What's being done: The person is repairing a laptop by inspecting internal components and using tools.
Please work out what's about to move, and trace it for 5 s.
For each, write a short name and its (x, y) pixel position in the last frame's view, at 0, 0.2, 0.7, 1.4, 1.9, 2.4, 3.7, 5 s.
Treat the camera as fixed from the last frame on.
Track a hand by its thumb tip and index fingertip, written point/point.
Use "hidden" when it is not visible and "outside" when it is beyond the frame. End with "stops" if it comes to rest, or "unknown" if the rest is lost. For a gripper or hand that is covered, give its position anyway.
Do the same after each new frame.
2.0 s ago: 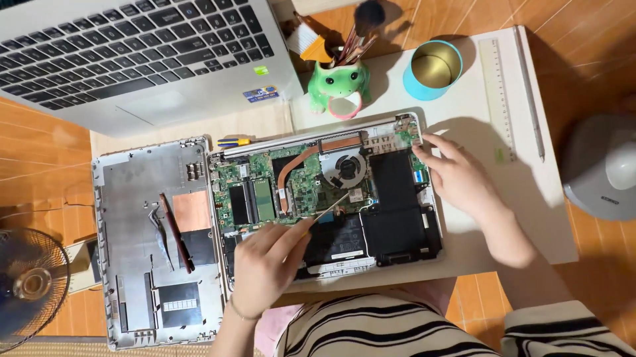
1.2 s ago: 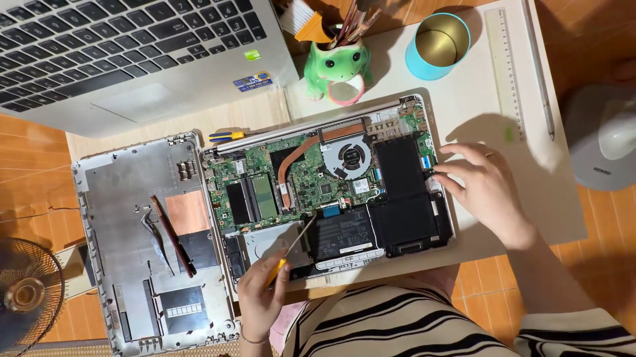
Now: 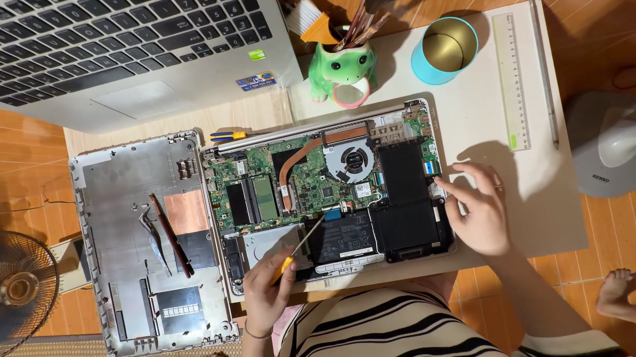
yellow and red handled screwdriver: (291, 257) (308, 259) (438, 294) (400, 287) (400, 284) (399, 285) (396, 291) (362, 212)
left hand: (293, 264)/(289, 250) (313, 265)/(309, 249) (427, 297)/(436, 283) (399, 295)/(398, 279) (398, 293)/(398, 277) (397, 292)/(398, 277) (395, 299)/(397, 283) (359, 220)/(347, 228)
right hand: (451, 198)/(437, 181) (452, 181)/(444, 172) (443, 170)/(447, 142) (443, 182)/(443, 174) (443, 183)/(441, 176) (444, 182)/(445, 177) (393, 219)/(387, 207) (387, 209)/(380, 194)

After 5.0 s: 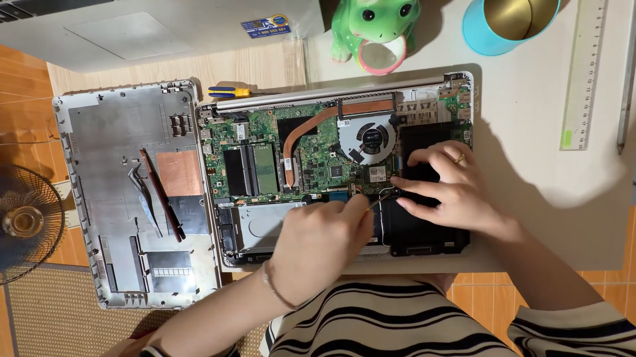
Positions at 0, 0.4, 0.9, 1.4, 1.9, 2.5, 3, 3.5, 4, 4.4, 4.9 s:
yellow and red handled screwdriver: (372, 204) (361, 204) (349, 204) (337, 204) (336, 222) (238, 247) (221, 260) (224, 258) (226, 260) (247, 256) (253, 256)
left hand: (367, 213)/(352, 221) (424, 237)/(423, 227) (412, 225)/(416, 213) (331, 202)/(333, 182) (321, 219)/(326, 206) (212, 249)/(223, 240) (199, 256)/(210, 247) (201, 252)/(215, 245) (201, 255)/(214, 248) (223, 256)/(232, 247) (252, 264)/(251, 247)
right hand: (402, 198)/(396, 181) (415, 197)/(412, 177) (423, 198)/(419, 177) (411, 196)/(403, 190) (397, 212)/(396, 201) (484, 145)/(478, 136) (496, 130)/(504, 121) (476, 136)/(485, 126) (480, 128)/(486, 120) (449, 136)/(450, 125) (463, 170)/(458, 174)

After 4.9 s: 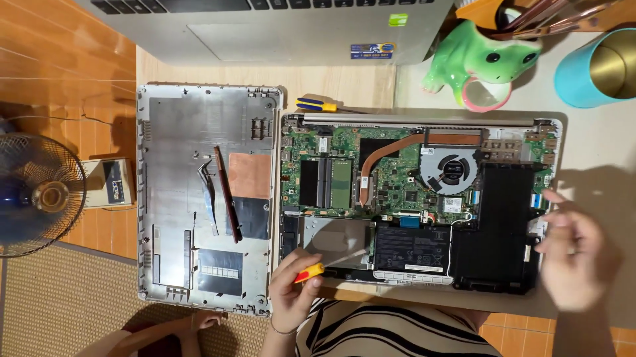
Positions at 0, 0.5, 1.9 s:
yellow and red handled screwdriver: (320, 268) (295, 257) (293, 247)
left hand: (320, 276)/(318, 258) (297, 266)/(295, 254) (297, 257)/(294, 243)
right hand: (553, 216)/(545, 219) (544, 248)/(527, 247) (601, 180)/(583, 196)

